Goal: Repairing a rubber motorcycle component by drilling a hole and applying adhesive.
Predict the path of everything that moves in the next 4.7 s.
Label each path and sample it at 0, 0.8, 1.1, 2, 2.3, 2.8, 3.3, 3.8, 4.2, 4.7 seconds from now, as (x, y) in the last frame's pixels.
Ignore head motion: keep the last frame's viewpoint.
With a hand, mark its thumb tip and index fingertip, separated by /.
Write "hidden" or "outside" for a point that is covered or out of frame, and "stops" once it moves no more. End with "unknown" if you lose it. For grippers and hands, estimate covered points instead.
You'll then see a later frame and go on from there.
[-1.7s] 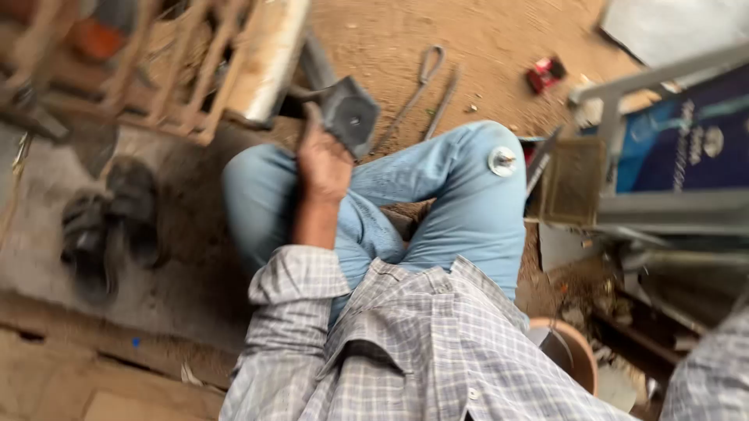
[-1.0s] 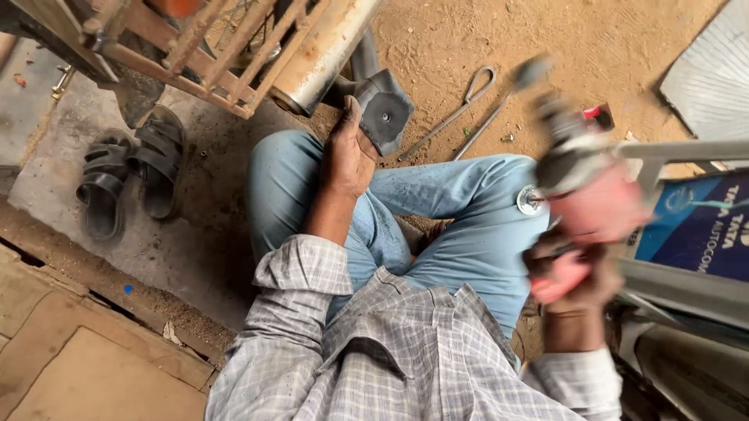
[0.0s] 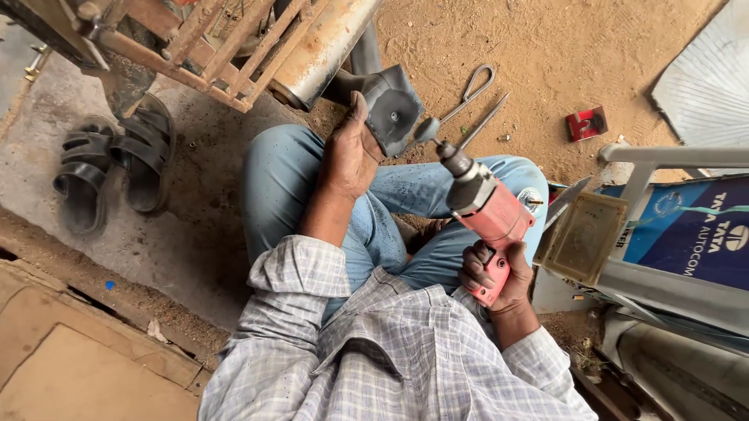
red electric drill with grinding bit: (490, 209) (477, 205) (476, 205) (470, 201) (475, 206) (480, 204) (482, 196) stops
left hand: (355, 96)/(386, 83) (365, 100)/(397, 90) (369, 100)/(400, 90) (369, 103)/(396, 94) (369, 103)/(392, 92) (363, 96)/(396, 85) (364, 97)/(394, 84) (368, 100)/(401, 89) (367, 101)/(397, 94) (368, 102)/(399, 96)
right hand: (521, 244)/(479, 255) (514, 236)/(479, 256) (514, 234)/(480, 254) (502, 231)/(471, 248) (506, 235)/(475, 253) (508, 234)/(479, 252) (513, 225)/(482, 242) (513, 222)/(483, 241) (507, 224)/(476, 242) (514, 224)/(483, 241)

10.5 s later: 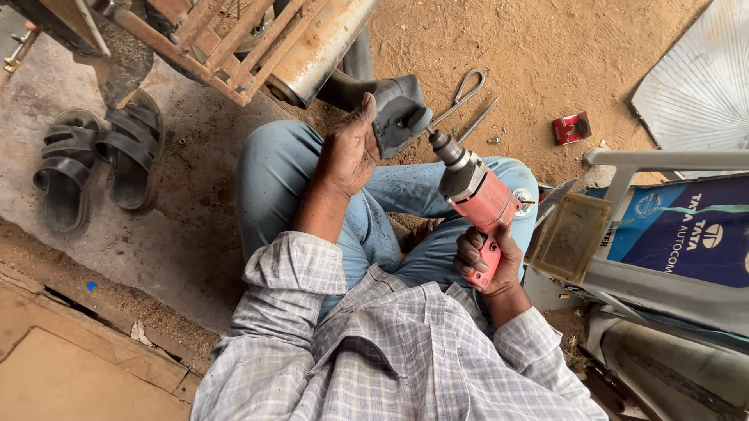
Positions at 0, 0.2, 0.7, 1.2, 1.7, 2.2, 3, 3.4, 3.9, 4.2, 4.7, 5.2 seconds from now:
left hand: (366, 96)/(397, 91) (366, 98)/(398, 94) (363, 96)/(395, 92) (362, 97)/(392, 91) (367, 98)/(396, 91) (366, 98)/(394, 93) (364, 97)/(392, 92) (360, 103)/(389, 103) (359, 113)/(378, 121) (367, 101)/(395, 97) (370, 94)/(400, 92) (368, 101)/(392, 101)

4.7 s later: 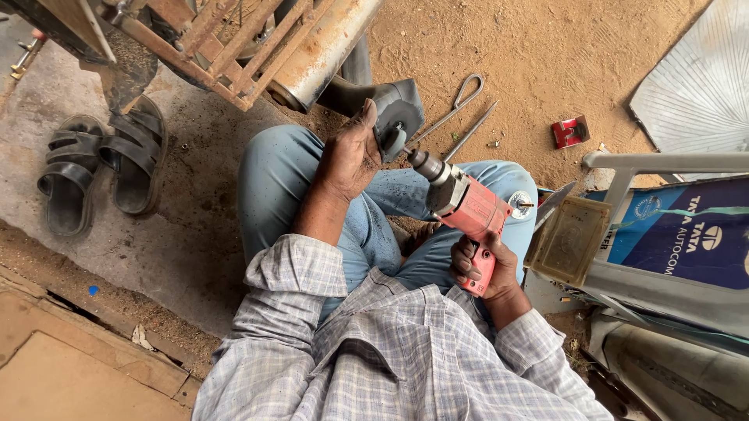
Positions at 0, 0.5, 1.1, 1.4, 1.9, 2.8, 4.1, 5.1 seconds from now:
left hand: (367, 96)/(398, 94) (365, 103)/(390, 104) (372, 110)/(395, 108) (373, 109)/(398, 106) (372, 111)/(396, 109) (373, 110)/(395, 109) (366, 109)/(391, 105) (369, 105)/(394, 109)

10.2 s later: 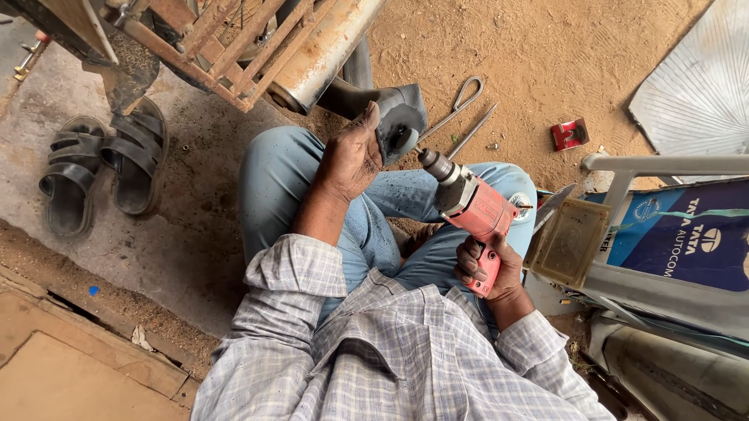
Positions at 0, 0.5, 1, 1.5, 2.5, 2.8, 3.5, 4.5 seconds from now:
left hand: (367, 109)/(393, 112) (372, 110)/(394, 113) (378, 109)/(408, 110) (376, 111)/(403, 108) (381, 108)/(405, 116) (371, 107)/(390, 125) (373, 109)/(393, 116) (370, 106)/(389, 124)

